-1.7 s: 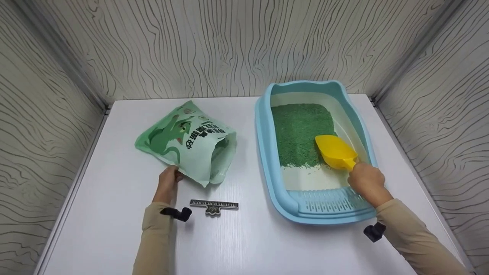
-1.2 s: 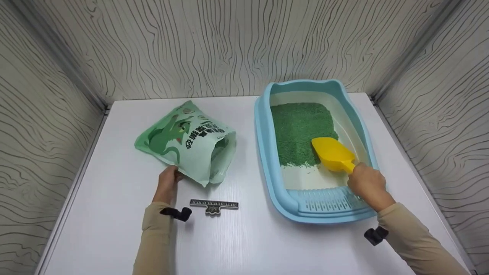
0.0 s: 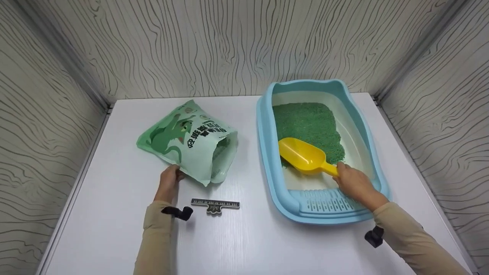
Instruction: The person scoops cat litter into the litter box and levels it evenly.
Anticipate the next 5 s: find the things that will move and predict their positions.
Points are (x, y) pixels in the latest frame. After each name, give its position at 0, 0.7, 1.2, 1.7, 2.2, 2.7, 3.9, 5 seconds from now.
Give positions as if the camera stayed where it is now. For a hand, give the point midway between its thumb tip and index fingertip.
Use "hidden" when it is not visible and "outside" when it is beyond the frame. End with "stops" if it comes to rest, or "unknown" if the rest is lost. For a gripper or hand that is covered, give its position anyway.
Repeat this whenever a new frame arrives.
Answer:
yellow plastic scoop: (309, 157) (305, 162) (329, 160) (347, 159) (343, 153) (333, 156) (313, 152) (334, 159)
right hand: (341, 180) (339, 183) (364, 184) (370, 190) (359, 183) (351, 184) (338, 181) (373, 179)

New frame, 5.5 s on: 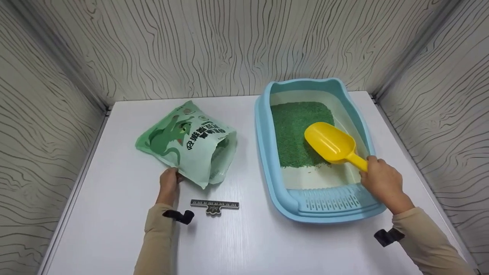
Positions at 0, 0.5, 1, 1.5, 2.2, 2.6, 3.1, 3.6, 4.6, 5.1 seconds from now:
yellow plastic scoop: (337, 147) (328, 120) (299, 107) (261, 114) (244, 122) (244, 126) (244, 128) stops
left hand: (185, 176) (185, 177) (177, 177) (170, 177) (171, 177) (170, 178) (170, 177) (171, 179) (185, 188) (186, 190)
right hand: (369, 175) (358, 153) (326, 142) (286, 148) (260, 154) (258, 157) (255, 157) (254, 160) (256, 156) (238, 155)

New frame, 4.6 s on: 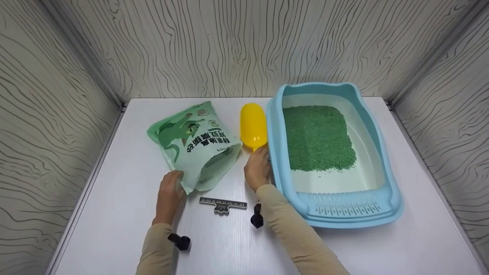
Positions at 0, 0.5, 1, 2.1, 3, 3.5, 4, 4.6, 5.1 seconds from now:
left hand: (188, 186) (189, 188) (182, 190) (167, 189) (166, 187) (163, 188) (164, 187) (165, 185) (162, 183)
right hand: (262, 162) (244, 159) (245, 159) (234, 165) (239, 163) (241, 164) stops

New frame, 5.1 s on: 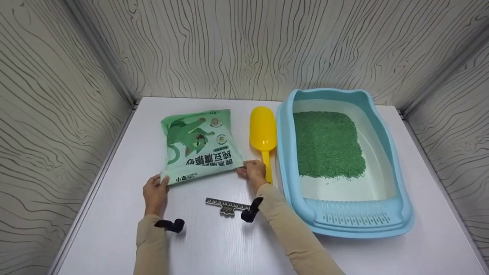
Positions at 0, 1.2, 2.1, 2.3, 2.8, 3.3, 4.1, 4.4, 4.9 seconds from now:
long metal bag clip: (228, 205) (228, 205) (221, 189) (221, 188) (223, 187) (221, 186) (221, 180) (221, 177) (220, 174)
left hand: (171, 182) (172, 183) (173, 184) (174, 184) (183, 189) stops
right hand: (251, 169) (233, 201) (238, 196) (240, 192) (236, 195) (232, 192) (229, 189) (230, 187) (230, 185)

